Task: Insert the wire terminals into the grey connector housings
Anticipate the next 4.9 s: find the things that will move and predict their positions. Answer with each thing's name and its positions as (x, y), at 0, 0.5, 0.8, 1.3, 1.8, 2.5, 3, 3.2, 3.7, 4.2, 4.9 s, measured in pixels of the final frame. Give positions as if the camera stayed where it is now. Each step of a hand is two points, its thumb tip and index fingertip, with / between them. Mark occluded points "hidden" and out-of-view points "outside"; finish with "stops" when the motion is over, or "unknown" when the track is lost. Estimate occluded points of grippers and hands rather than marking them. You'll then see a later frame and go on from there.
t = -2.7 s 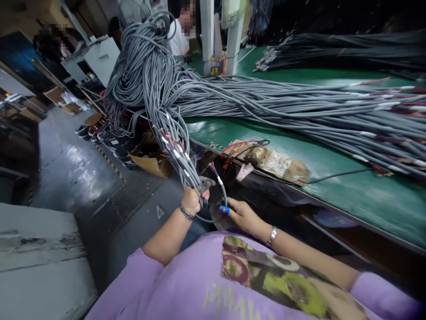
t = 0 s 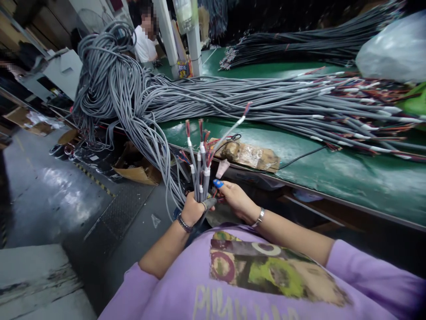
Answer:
bundle of grey cables with white labels: (201, 176) (194, 176) (193, 175) (187, 175) (189, 176) (191, 176) (198, 167) (198, 164) (197, 165) (193, 170) (195, 168)
left hand: (218, 199)/(213, 203) (213, 195)/(212, 204) (212, 195)/(210, 205) (209, 193)/(207, 203) (209, 194)/(209, 203) (211, 193)/(210, 201) (221, 186)/(218, 195) (223, 183)/(219, 190) (221, 182)/(219, 191) (218, 187)/(215, 196) (219, 184)/(217, 193)
right hand: (214, 182)/(218, 192) (213, 193)/(216, 194) (211, 194)/(213, 193) (211, 193)/(210, 191) (211, 192)/(213, 193) (211, 190)/(212, 192) (230, 164)/(222, 173) (228, 163)/(221, 170) (226, 158)/(220, 167) (228, 161)/(219, 170) (225, 161)/(220, 167)

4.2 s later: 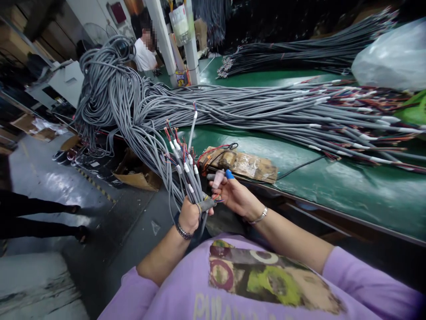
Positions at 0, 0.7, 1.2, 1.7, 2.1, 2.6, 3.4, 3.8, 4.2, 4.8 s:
left hand: (214, 198)/(211, 208) (215, 195)/(213, 204) (210, 199)/(208, 210) (212, 196)/(211, 203) (216, 196)/(213, 203) (212, 201)/(211, 209) (211, 200)/(211, 206) (212, 196)/(211, 203) stops
right hand: (224, 171)/(215, 181) (221, 171)/(217, 177) (223, 182)/(213, 189) (223, 170)/(215, 178) (222, 168)/(216, 176) (217, 199)/(215, 198) (212, 197)/(217, 202) (230, 172)/(220, 182) (223, 170)/(218, 179) (223, 170)/(218, 179)

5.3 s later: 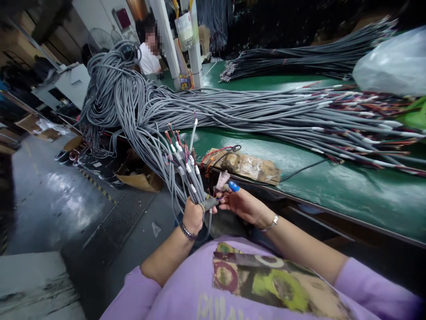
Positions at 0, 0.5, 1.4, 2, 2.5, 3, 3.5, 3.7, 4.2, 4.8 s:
right hand: (227, 183)/(220, 190) (219, 196)/(223, 200) (228, 172)/(217, 181) (232, 170)/(219, 181) (227, 176)/(222, 184) (228, 171)/(220, 179) (224, 185)/(218, 193) (217, 200)/(219, 202) (220, 203)/(217, 198) (213, 198)/(219, 204)

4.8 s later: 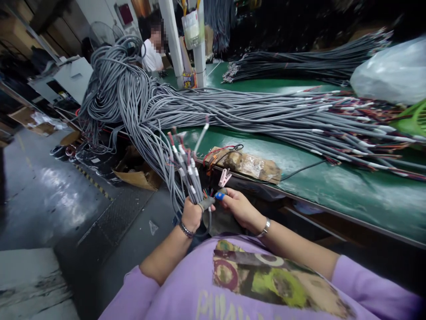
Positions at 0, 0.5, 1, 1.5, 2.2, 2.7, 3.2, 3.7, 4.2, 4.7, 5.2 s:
bundle of grey cables with white labels: (190, 180) (188, 179) (190, 180) (202, 181) (195, 179) (196, 179) (198, 179) (195, 180) (188, 177) (199, 172) (203, 173)
left hand: (213, 197)/(211, 203) (211, 196)/(211, 201) (214, 196)/(212, 202) (221, 202)/(217, 206) (216, 199)/(213, 202) (217, 197)/(214, 204) (219, 199)/(215, 204) (216, 199)/(213, 203) (213, 194)/(210, 200) (222, 191)/(219, 196) (225, 193)/(220, 198)
right hand: (215, 195)/(221, 201) (219, 196)/(216, 196) (218, 199)/(221, 202) (221, 195)/(226, 200) (219, 196)/(221, 198) (217, 196)/(220, 199) (219, 191)/(218, 192) (226, 186)/(226, 191) (224, 192)/(226, 197) (232, 171)/(225, 183) (230, 168)/(220, 176)

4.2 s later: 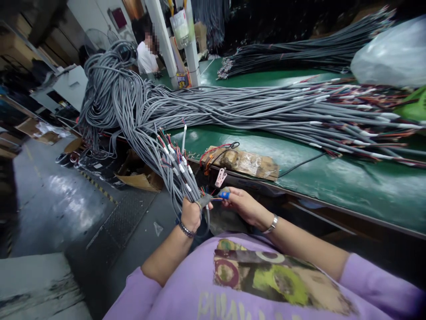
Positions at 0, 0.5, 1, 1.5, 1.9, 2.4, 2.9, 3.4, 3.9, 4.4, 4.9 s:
bundle of grey cables with white labels: (184, 180) (194, 174) (199, 174) (185, 176) (187, 176) (188, 178) (203, 179) (194, 179) (189, 177) (195, 175) (192, 180)
left hand: (210, 195)/(207, 201) (218, 191)/(215, 197) (221, 194)/(217, 199) (211, 190)/(211, 198) (213, 188)/(213, 196) (214, 192)/(213, 199) (222, 203)/(218, 204) (217, 198)/(213, 201) (215, 193)/(211, 194) (218, 191)/(215, 195) (216, 197)/(213, 199)
right hand: (221, 193)/(224, 197) (227, 170)/(222, 183) (226, 167)/(216, 176) (222, 173)/(217, 178) (225, 169)/(218, 178) (227, 173)/(217, 184) (218, 192)/(220, 197) (216, 195)/(219, 198) (224, 175)/(220, 185) (225, 169)/(219, 176) (221, 188)/(220, 193)

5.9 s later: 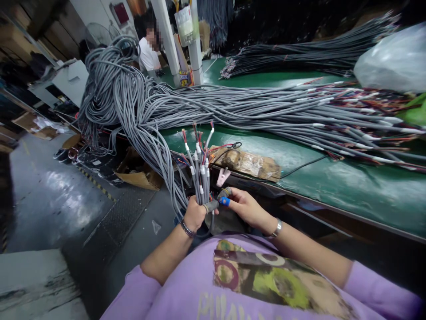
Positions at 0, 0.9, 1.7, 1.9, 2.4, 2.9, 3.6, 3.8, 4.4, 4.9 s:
bundle of grey cables with white labels: (200, 180) (185, 181) (182, 177) (187, 175) (193, 174) (185, 178) (207, 181) (194, 179) (196, 175) (191, 178)
left hand: (220, 201)/(215, 205) (210, 195)/(210, 200) (209, 193)/(206, 195) (213, 190)/(211, 196) (217, 189)/(214, 194) (212, 193)/(211, 198) (222, 206)/(219, 212) (217, 200)/(213, 203) (219, 194)/(217, 199) (215, 194)/(214, 201)
right hand: (220, 200)/(223, 201) (215, 201)/(220, 201) (224, 188)/(225, 192) (227, 175)/(221, 181) (227, 170)/(220, 176) (226, 180)/(220, 188) (214, 200)/(218, 202) (222, 189)/(221, 193) (218, 190)/(217, 192) (217, 193)/(221, 195)

